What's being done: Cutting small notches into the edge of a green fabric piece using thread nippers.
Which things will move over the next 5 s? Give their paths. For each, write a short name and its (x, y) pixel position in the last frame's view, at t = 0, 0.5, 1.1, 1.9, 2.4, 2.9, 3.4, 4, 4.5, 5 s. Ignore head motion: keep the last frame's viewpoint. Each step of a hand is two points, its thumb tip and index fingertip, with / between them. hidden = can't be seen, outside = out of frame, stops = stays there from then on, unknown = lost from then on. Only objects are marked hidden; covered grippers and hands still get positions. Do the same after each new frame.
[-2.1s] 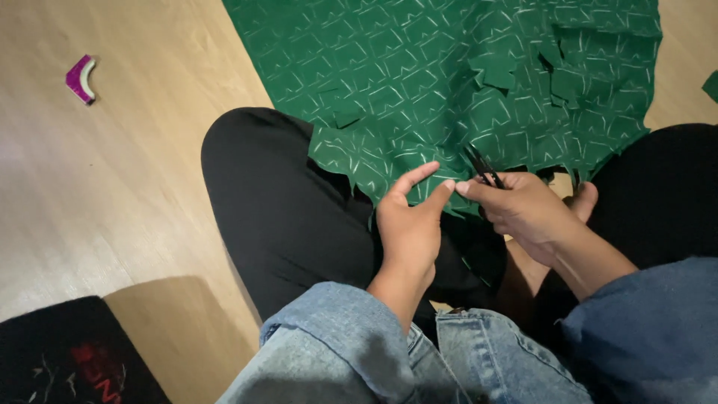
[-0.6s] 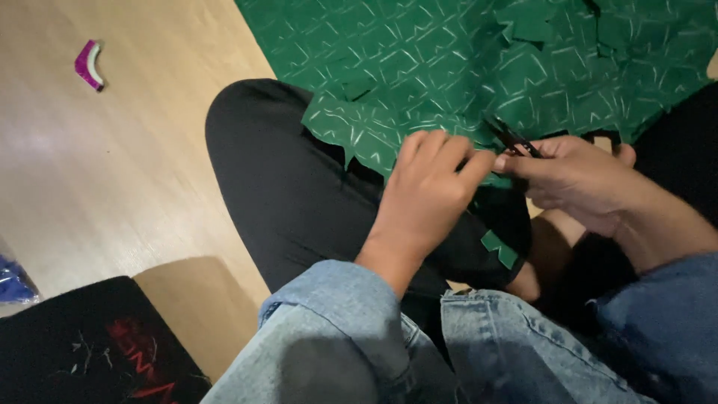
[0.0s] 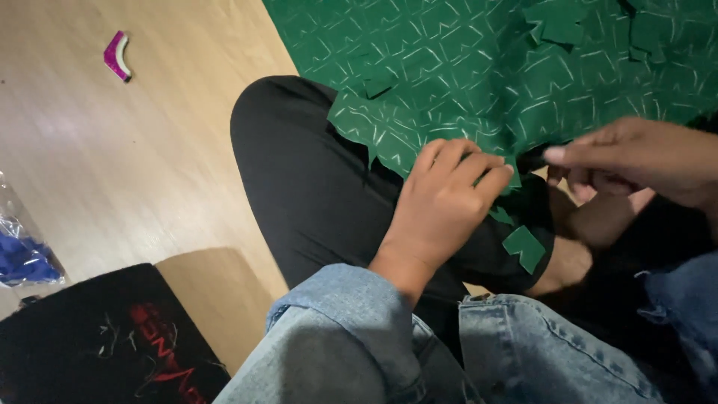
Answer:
black thread nippers: (543, 158) (555, 170) (551, 168) stops
left hand: (491, 169)/(502, 174) (490, 167)/(500, 180) (497, 168)/(503, 183) (491, 168)/(499, 190) stops
right hand: (547, 152)/(560, 190) (533, 152)/(546, 206) (532, 155)/(554, 202) (532, 156)/(551, 200) (533, 156)/(556, 199) (533, 157)/(548, 200) (532, 159)/(564, 197) (530, 160)/(545, 201) stops

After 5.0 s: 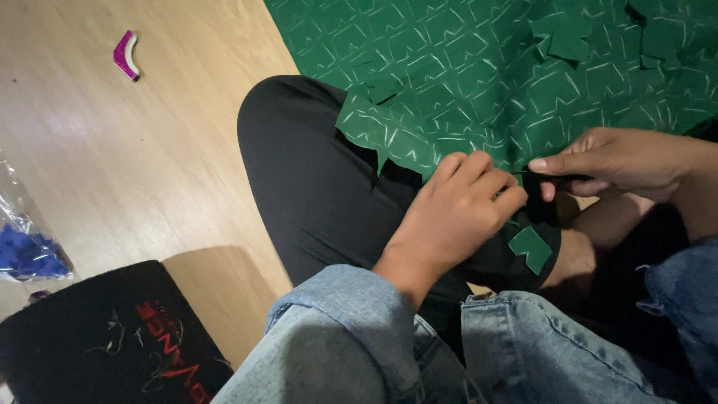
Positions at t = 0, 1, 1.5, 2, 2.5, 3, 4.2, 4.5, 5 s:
green fabric sheet with white markings: (499, 71) (500, 53) (505, 53) (513, 51) (508, 58) (507, 57) (502, 65) (500, 65) (493, 66)
left hand: (494, 184)/(503, 200) (492, 193)/(501, 199) (492, 195)/(501, 196) (504, 196)/(513, 187) (511, 197)/(512, 185) (500, 199)/(514, 184) (487, 169)/(504, 188) (483, 173)/(500, 193) (483, 174)/(498, 193)
right hand: (532, 168)/(549, 208) (525, 166)/(537, 206) (523, 162)/(530, 201) (524, 160)/(533, 198) (521, 159)/(533, 197) (521, 159)/(533, 198) (525, 157)/(543, 200) stops

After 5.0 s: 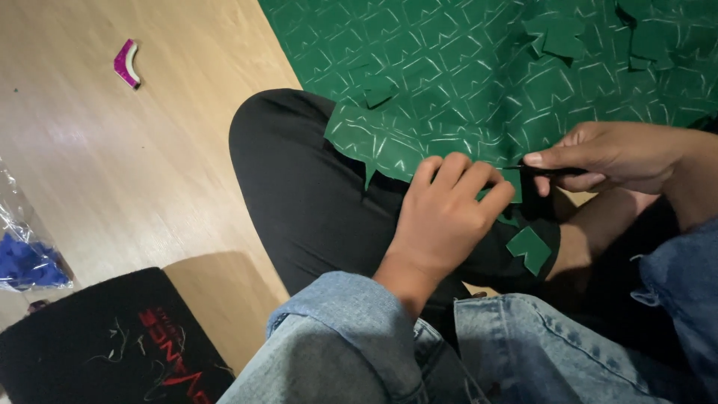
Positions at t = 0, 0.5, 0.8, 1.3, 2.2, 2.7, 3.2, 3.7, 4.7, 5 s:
black thread nippers: (545, 171) (543, 172) (543, 174) (537, 178) (532, 176) (531, 176) (529, 178) (526, 177) stops
left hand: (482, 174)/(497, 193) (482, 174)/(497, 194) (481, 175)/(496, 195) (483, 176)/(495, 197) (461, 167)/(483, 191) (460, 168)/(486, 188) (461, 174)/(488, 190) stops
right hand: (526, 162)/(546, 200) (521, 165)/(581, 186) (523, 166)/(566, 197) (518, 166)/(539, 205) (512, 163)/(535, 206) (513, 163)/(540, 202) (512, 164)/(540, 201) (508, 163)/(534, 203) (505, 165)/(533, 203) (502, 165)/(530, 204)

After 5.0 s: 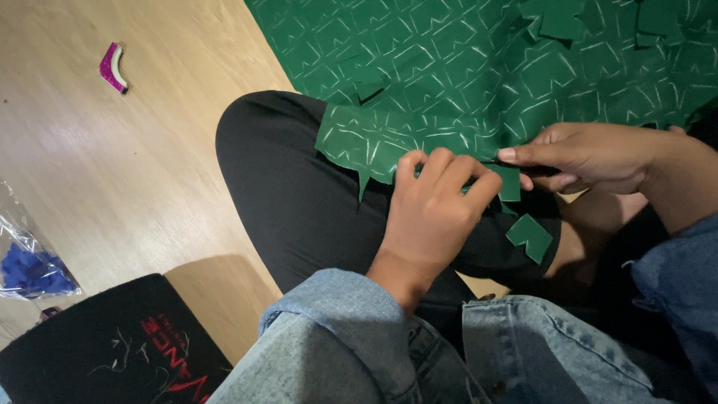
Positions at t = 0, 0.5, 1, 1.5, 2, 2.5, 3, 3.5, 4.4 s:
black thread nippers: (522, 168) (525, 166) (540, 155) (530, 134) (535, 133) (526, 143) (522, 141) (525, 142) (539, 143)
green fabric sheet with white markings: (478, 63) (479, 58) (480, 59) (478, 57) (476, 56) (484, 62) (488, 55) (499, 51) (495, 46)
left hand: (461, 167)/(484, 190) (476, 189)/(491, 194) (469, 220)/(488, 197) (474, 219)/(484, 208) (477, 233)/(446, 162) (502, 210)/(482, 156) (510, 190)/(488, 145) (509, 183)/(498, 168) (517, 185)/(504, 178)
right hand: (501, 154)/(531, 194) (504, 152)/(534, 190) (528, 139)/(544, 182) (500, 165)/(515, 165) (527, 162)/(529, 160) (503, 179)/(505, 171) (505, 174)/(500, 171) (507, 174)/(496, 165) (512, 167)/(508, 160)

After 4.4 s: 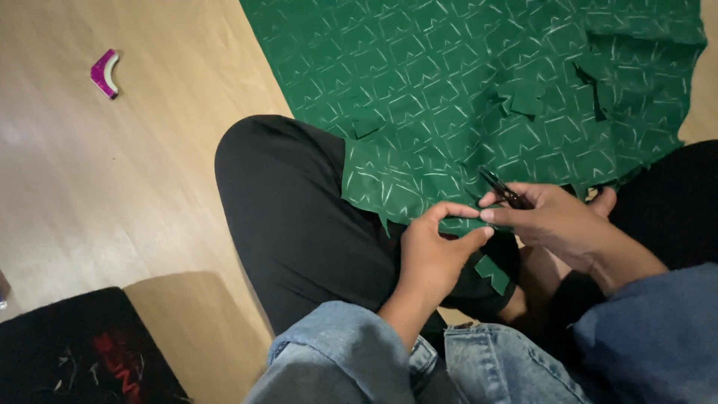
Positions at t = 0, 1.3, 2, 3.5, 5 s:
black thread nippers: (507, 193) (533, 200) (537, 202) (518, 235) (521, 236)
green fabric sheet with white markings: (473, 108) (474, 112) (473, 113) (467, 119) (466, 121)
left hand: (490, 229)/(478, 221) (485, 227)/(476, 206) (481, 233)/(488, 208) (481, 237)/(488, 208) (476, 234)/(483, 209)
right hand: (484, 212)/(481, 205) (500, 218)/(503, 206) (505, 220)/(506, 210) (504, 225)/(498, 258) (511, 216)/(497, 257)

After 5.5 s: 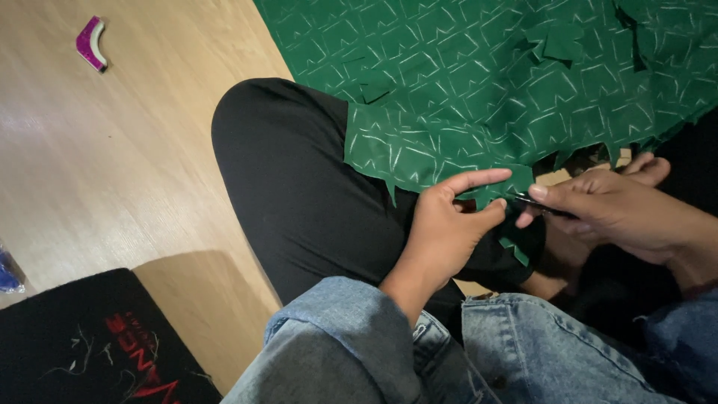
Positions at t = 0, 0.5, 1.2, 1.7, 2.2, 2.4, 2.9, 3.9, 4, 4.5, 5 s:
black thread nippers: (545, 205) (540, 211) stops
right hand: (535, 191)/(518, 227) (527, 197)/(520, 233) (529, 193)/(519, 231) (525, 190)/(520, 235) stops

